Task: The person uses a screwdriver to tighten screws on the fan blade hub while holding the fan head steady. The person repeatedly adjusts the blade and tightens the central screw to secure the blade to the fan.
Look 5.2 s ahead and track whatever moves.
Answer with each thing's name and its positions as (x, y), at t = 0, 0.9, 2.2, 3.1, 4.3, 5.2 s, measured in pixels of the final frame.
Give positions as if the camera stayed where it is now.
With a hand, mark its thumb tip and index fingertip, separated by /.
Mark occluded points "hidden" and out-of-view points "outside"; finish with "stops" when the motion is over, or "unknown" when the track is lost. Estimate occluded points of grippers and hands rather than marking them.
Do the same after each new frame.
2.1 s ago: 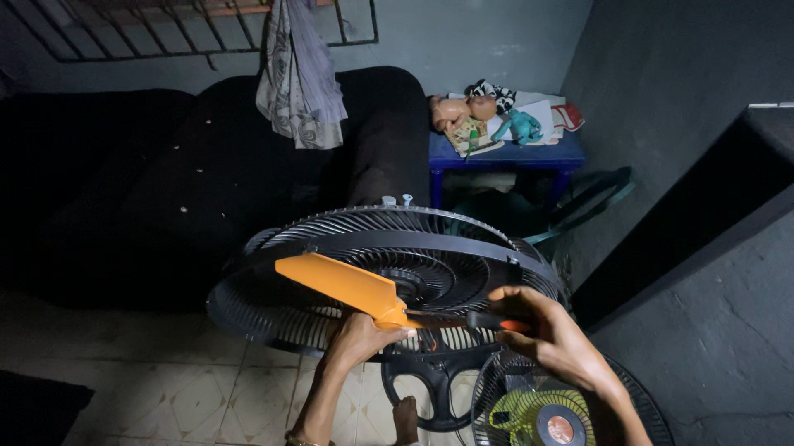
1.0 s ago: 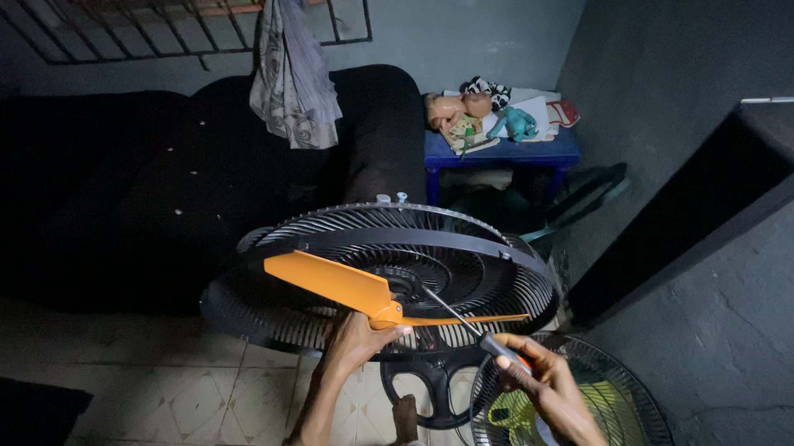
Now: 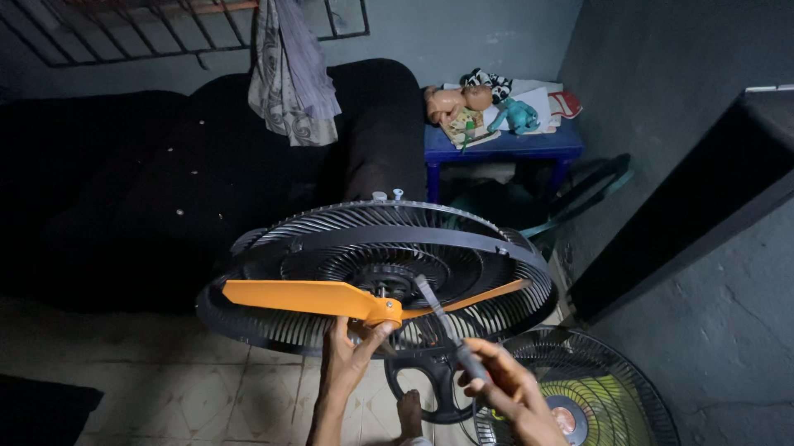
screwdriver with black and orange handle: (459, 347) (401, 295) (407, 328) (353, 373) (359, 358) (368, 372)
left hand: (390, 328)/(367, 299) (385, 329)/(376, 310) (383, 340)/(368, 314) (374, 333)/(369, 320) (392, 323)/(387, 318) (339, 351)/(370, 343)
right hand: (477, 382)/(470, 346) (406, 314)/(408, 303) (410, 358)/(408, 332) (415, 316)/(407, 300) (417, 303)/(420, 297) (385, 394)/(383, 373)

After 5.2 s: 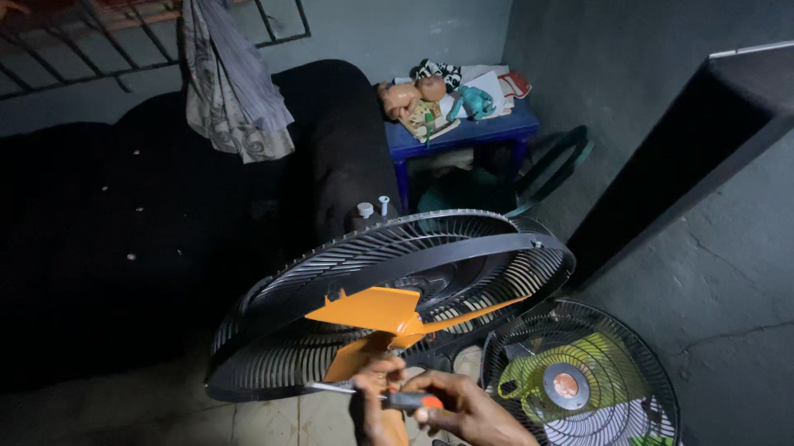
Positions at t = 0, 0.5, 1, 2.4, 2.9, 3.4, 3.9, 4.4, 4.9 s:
screwdriver with black and orange handle: (395, 399) (523, 322) (501, 296) (496, 288) (494, 296) (494, 305) (495, 299) stops
left hand: (358, 382)/(387, 365) (401, 348)/(380, 331) (414, 343)/(387, 322) (419, 348)/(393, 325) (414, 349)/(388, 325) (416, 351)/(389, 322) (415, 350)/(394, 320) (418, 351)/(399, 330) (418, 349)/(392, 325)
right hand: (420, 420)/(411, 397) (554, 328)/(555, 309) (522, 288)/(531, 273) (538, 271)/(522, 269) (520, 295)/(515, 272) (527, 300)/(522, 284) (517, 295)/(522, 286) (522, 278)/(526, 299) (516, 291)/(520, 298)

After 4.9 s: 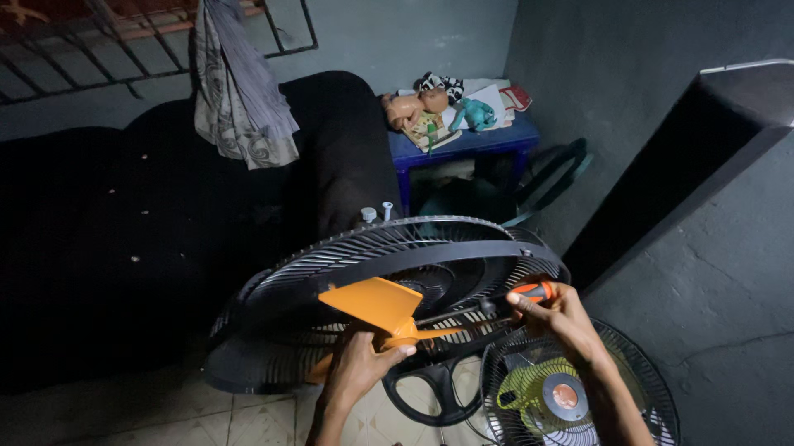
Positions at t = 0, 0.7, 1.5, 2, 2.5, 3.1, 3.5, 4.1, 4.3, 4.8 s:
screwdriver with black and orange handle: (494, 305) (519, 342) (494, 370) (489, 366) (488, 370) (485, 363) (490, 301) (479, 273) stops
left hand: (414, 349)/(389, 326) (401, 348)/(390, 321) (402, 343)/(388, 317) (407, 339)/(390, 315) (407, 339)/(391, 314) (407, 337)/(390, 313) (410, 335)/(404, 316) stops
right hand: (511, 296)/(515, 304) (537, 374)/(535, 349) (516, 388)/(520, 368) (508, 386)/(514, 362) (511, 392)/(511, 364) (522, 379)/(515, 361) (502, 308)/(516, 276) (483, 279)/(496, 254) (480, 275)/(495, 245) (481, 273)/(494, 242)

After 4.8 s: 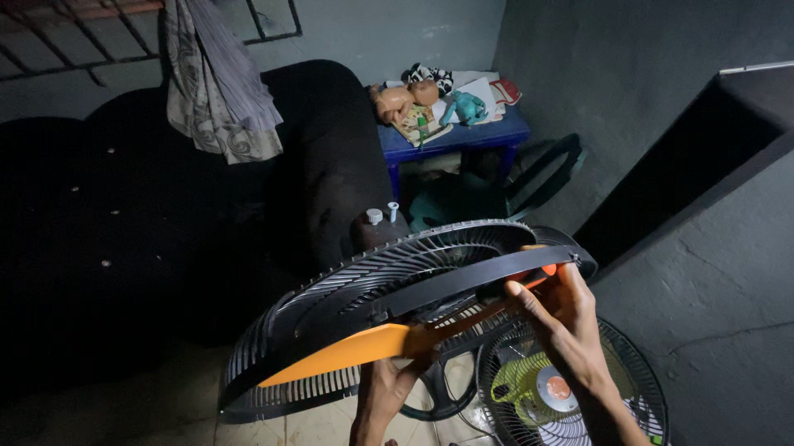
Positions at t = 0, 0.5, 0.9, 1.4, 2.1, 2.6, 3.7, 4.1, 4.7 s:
screwdriver with black and orange handle: (511, 287) (499, 291) (504, 292) (501, 289) (504, 308) (501, 311) (497, 301) stops
left hand: (429, 357)/(419, 332) (431, 357)/(413, 331) (436, 358)/(416, 336) (436, 356)/(418, 336) (424, 353)/(413, 335) (428, 355)/(415, 337) (432, 352)/(413, 337) (430, 355)/(412, 338) (427, 355)/(406, 344)
right hand: (514, 288)/(524, 253) (525, 277)/(532, 268) (528, 279)/(532, 268) (523, 275)/(521, 264) (530, 318)/(524, 311) (527, 318)/(518, 307) (526, 304)/(515, 293) (524, 302)/(507, 288) (520, 298)/(512, 292)

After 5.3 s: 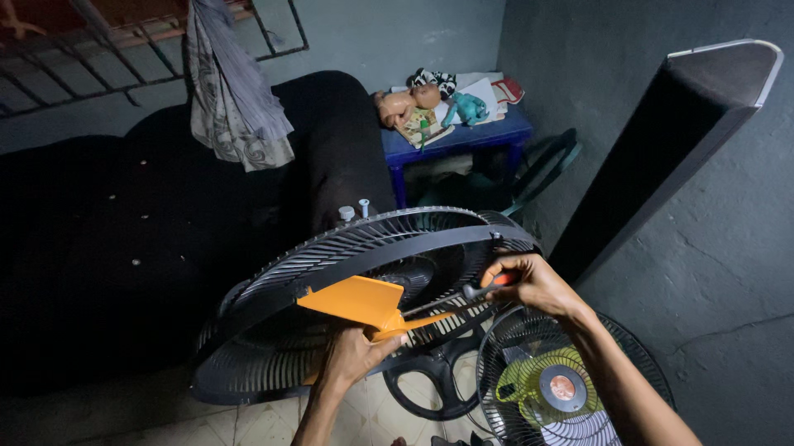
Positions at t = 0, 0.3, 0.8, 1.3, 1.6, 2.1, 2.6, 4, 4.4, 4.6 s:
screwdriver with black and orange handle: (471, 292) (467, 293) (466, 283) (462, 280) (463, 282) (461, 286) (460, 284) (458, 285) stops
right hand: (488, 297)/(483, 287) (498, 296)/(492, 276) (484, 265)/(485, 252) (475, 265)/(484, 255) (474, 265)/(485, 261) (476, 277)/(483, 266) (474, 273)/(484, 260) (474, 270)/(481, 263) (484, 276)/(472, 266) (480, 272)/(474, 268)

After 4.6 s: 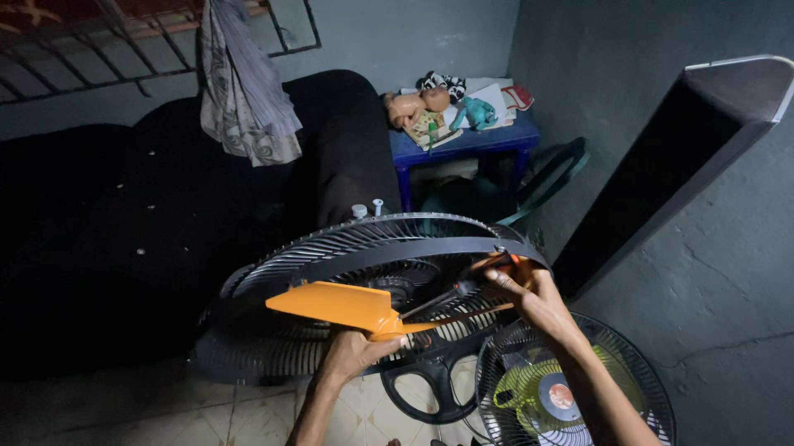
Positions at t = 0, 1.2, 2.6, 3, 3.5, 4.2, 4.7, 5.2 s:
screwdriver with black and orange handle: (464, 287) (478, 318) (400, 333) (404, 340) (413, 341) (403, 343) (413, 341) (420, 342)
left hand: (402, 343)/(393, 323) (399, 345)/(384, 325) (381, 336)/(379, 307) (381, 312)/(387, 312) (391, 306)/(400, 313) (392, 309)/(402, 306) (393, 307)/(394, 295) (395, 310)/(398, 296)
right hand: (492, 273)/(485, 268) (510, 319)/(508, 304) (417, 377)/(415, 343) (418, 380)/(415, 342) (418, 364)/(427, 342) (405, 358)/(413, 335) (414, 376)/(427, 337) (429, 359)/(419, 351)

